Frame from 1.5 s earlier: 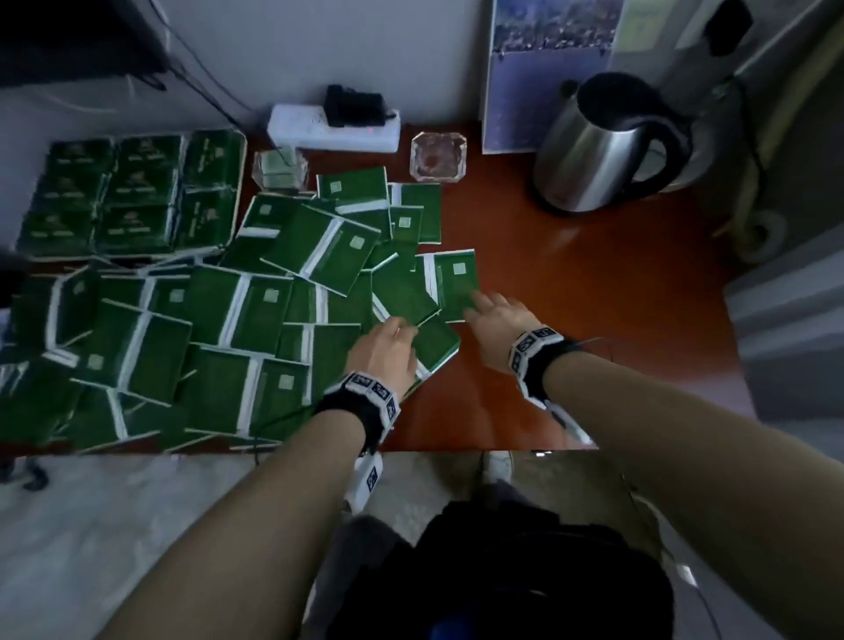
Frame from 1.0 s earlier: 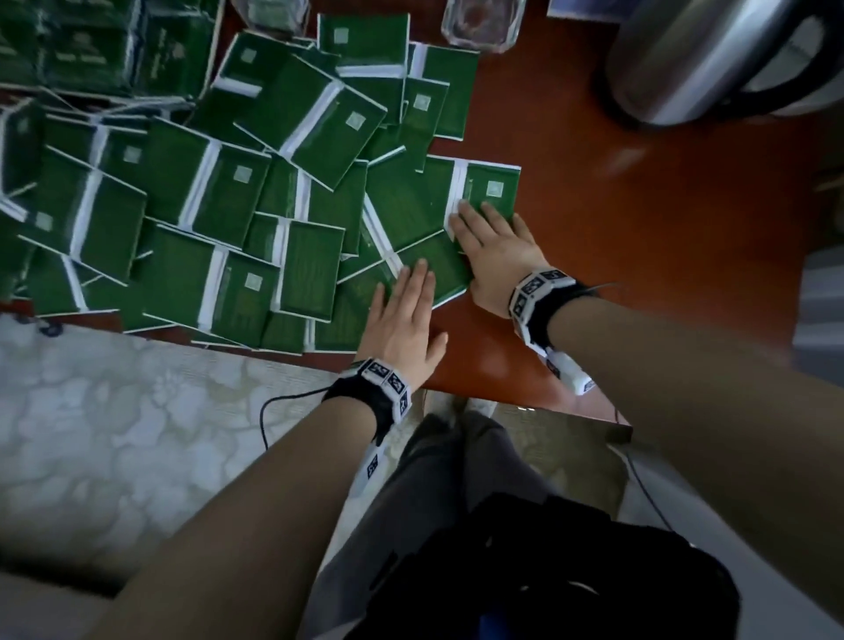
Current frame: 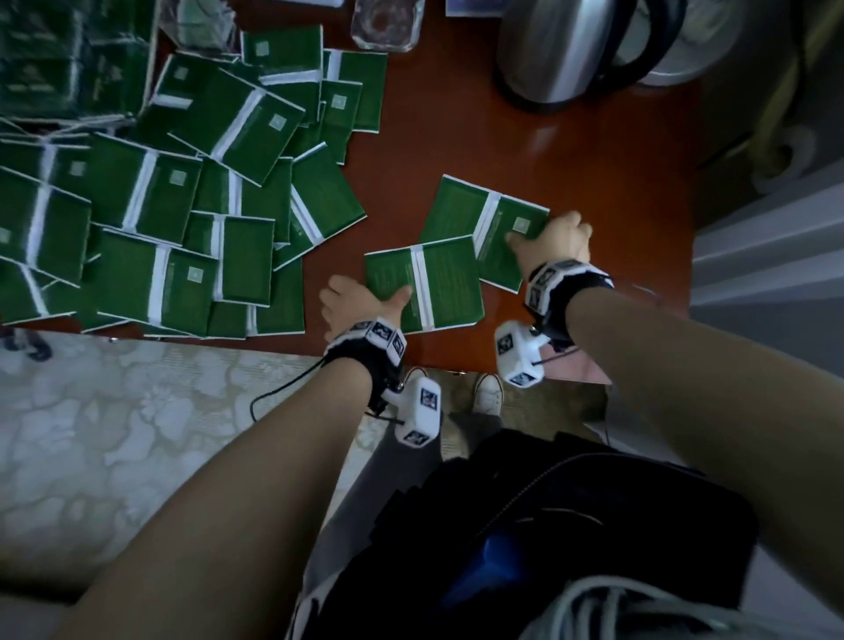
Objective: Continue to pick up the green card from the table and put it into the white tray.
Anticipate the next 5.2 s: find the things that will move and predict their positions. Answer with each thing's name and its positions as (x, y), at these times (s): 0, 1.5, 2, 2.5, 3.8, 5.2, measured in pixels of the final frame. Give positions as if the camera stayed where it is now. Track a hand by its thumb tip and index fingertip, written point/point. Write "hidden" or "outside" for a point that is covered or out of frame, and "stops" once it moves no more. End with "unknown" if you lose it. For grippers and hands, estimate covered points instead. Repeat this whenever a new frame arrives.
green card with white stripe: (425, 285) (424, 325) (426, 362) (289, 350) outside outside
green card with white stripe: (487, 230) (517, 306) (511, 355) (380, 336) outside outside
left hand: (409, 288)/(347, 286) (475, 377)/(431, 304) (410, 385)/(442, 348) (253, 373)/(261, 337) outside outside
right hand: (510, 236)/(558, 227) (491, 351)/(493, 286) (517, 385)/(486, 334) (427, 352)/(406, 332) outside (29, 7)/outside

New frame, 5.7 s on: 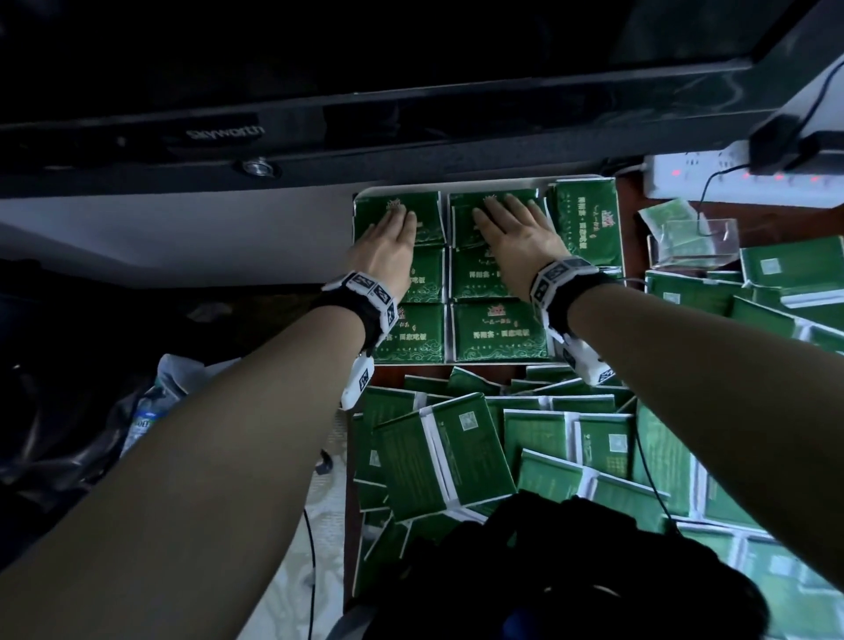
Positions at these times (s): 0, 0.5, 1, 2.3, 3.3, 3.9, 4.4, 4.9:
green card with white stripe: (794, 330) (794, 330) (794, 330) (794, 330) (788, 358) outside outside outside
left hand: (390, 253)/(409, 202) (383, 248)/(408, 199) (402, 248)/(406, 200) outside/(831, 453) (807, 419)/(819, 355) outside outside outside
right hand: (514, 251)/(479, 203) (499, 251)/(473, 200) (489, 251)/(472, 199) outside outside outside outside outside

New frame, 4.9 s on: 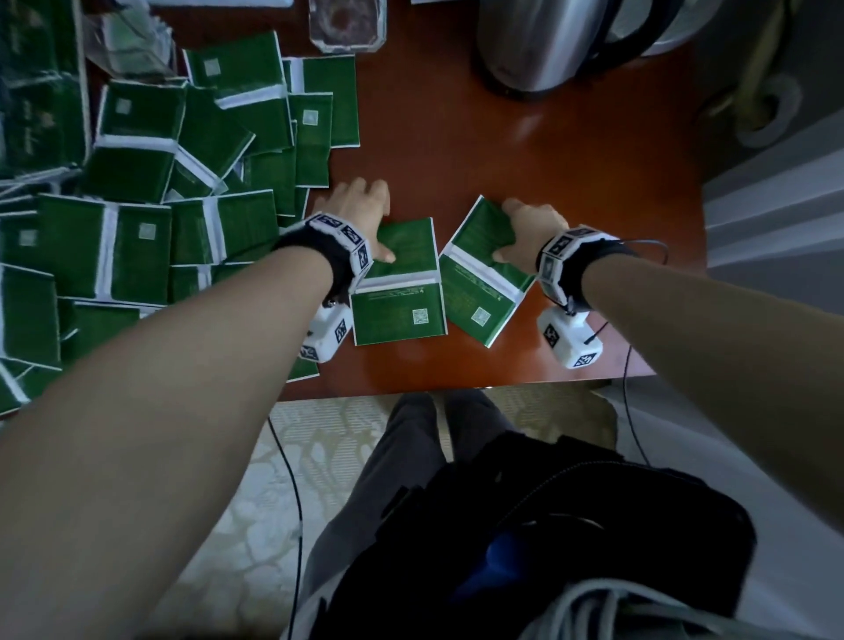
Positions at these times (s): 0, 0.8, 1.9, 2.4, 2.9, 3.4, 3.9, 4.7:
green card with white stripe: (396, 281) (387, 296) (197, 366) outside outside outside outside outside
green card with white stripe: (485, 272) (497, 267) (296, 373) outside outside outside outside outside
left hand: (392, 261)/(378, 215) (423, 362)/(406, 269) (141, 428)/(135, 359) outside outside outside outside outside
right hand: (498, 253)/(509, 208) (448, 331)/(468, 248) (298, 381)/(311, 352) outside/(13, 269) outside outside outside outside

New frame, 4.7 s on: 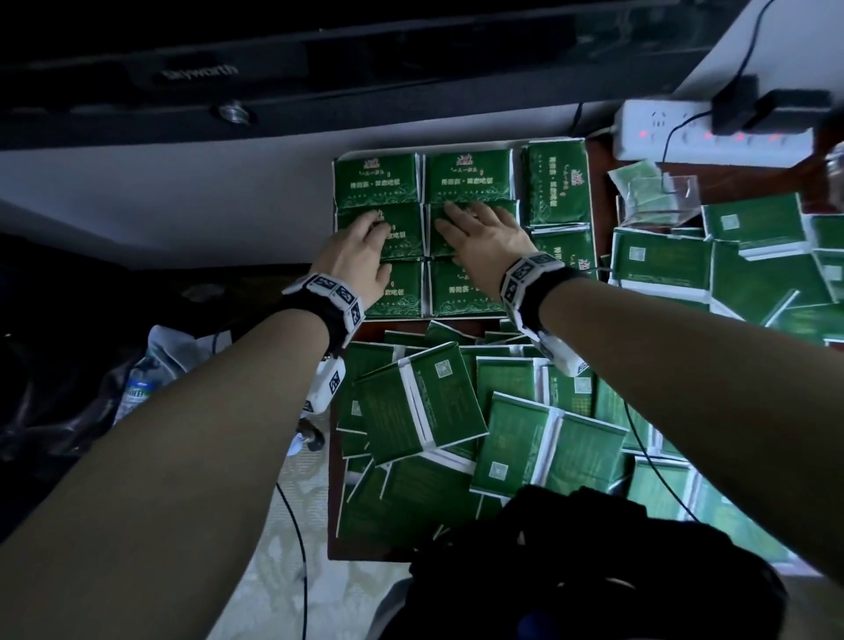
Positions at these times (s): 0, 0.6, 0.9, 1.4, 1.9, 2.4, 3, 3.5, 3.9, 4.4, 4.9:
green card with white stripe: (762, 243) (762, 243) (762, 243) (762, 243) (762, 243) (755, 245) (761, 250) outside outside outside outside
green card with white stripe: (843, 246) (843, 246) (843, 246) (843, 246) (843, 246) outside outside outside outside outside outside
left hand: (385, 265)/(382, 224) (598, 375)/(594, 370) (698, 490)/(690, 486) (822, 410)/(815, 415) (805, 329)/(803, 327) (754, 238)/(744, 202) (761, 243)/(752, 201) outside outside outside outside
right hand: (469, 258)/(439, 217) (743, 403)/(703, 389) outside outside outside (841, 234)/outside outside outside outside outside outside

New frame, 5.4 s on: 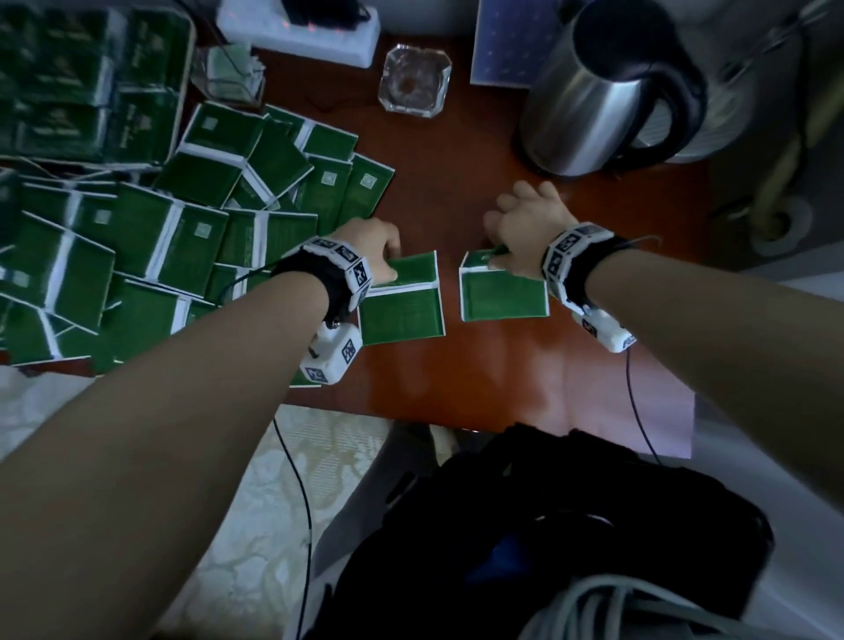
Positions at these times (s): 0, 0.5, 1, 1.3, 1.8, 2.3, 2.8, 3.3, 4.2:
green card with white stripe: (400, 293) (411, 369) (413, 431) (333, 410) (221, 275) (96, 178) (4, 126) outside (0, 134)
green card with white stripe: (502, 284) (500, 348) (481, 450) (447, 419) (323, 255) (178, 135) (59, 94) (13, 76) (57, 134)
left hand: (392, 275)/(397, 258) (455, 442)/(439, 349) (389, 455)/(395, 431) (300, 467)/(295, 394) (182, 312)/(163, 228) (43, 186)/(42, 129) outside outside outside
right hand: (488, 266)/(496, 230) (480, 411)/(481, 339) (526, 465)/(498, 438) (471, 429)/(476, 403) (333, 261)/(338, 223) (189, 126)/(191, 101) (64, 95)/(72, 90) (21, 77)/(9, 55) (56, 161)/(30, 118)

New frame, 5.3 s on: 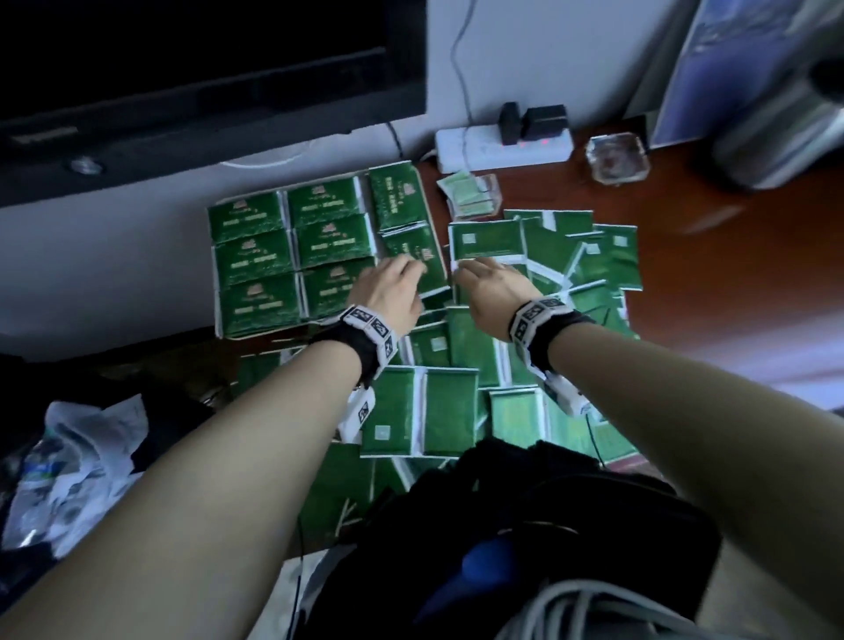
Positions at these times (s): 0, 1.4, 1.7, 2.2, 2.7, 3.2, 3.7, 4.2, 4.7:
green card with white stripe: (494, 350) (499, 334) (519, 321) (681, 308) (696, 317) (672, 322) (698, 320) (706, 361) (728, 435)
green card with white stripe: hidden (594, 313) (623, 317) (767, 302) (795, 300) (774, 308) (806, 300) (806, 365) (835, 432)
left hand: (414, 296)/(420, 273) (546, 371)/(515, 337) (557, 348)/(538, 313) (706, 344)/(699, 309) (694, 309)/(666, 298) (668, 320)/(626, 303) (740, 340)/(684, 290) (768, 423)/(710, 342) (727, 448)/(744, 414)
right hand: (479, 302)/(460, 280) (612, 328)/(571, 310) (636, 324)/(597, 306) (788, 306)/(742, 287) (784, 294)/(811, 275) (769, 300)/(793, 274) (782, 305)/(769, 276) (770, 407)/(757, 351) (839, 440)/(781, 405)

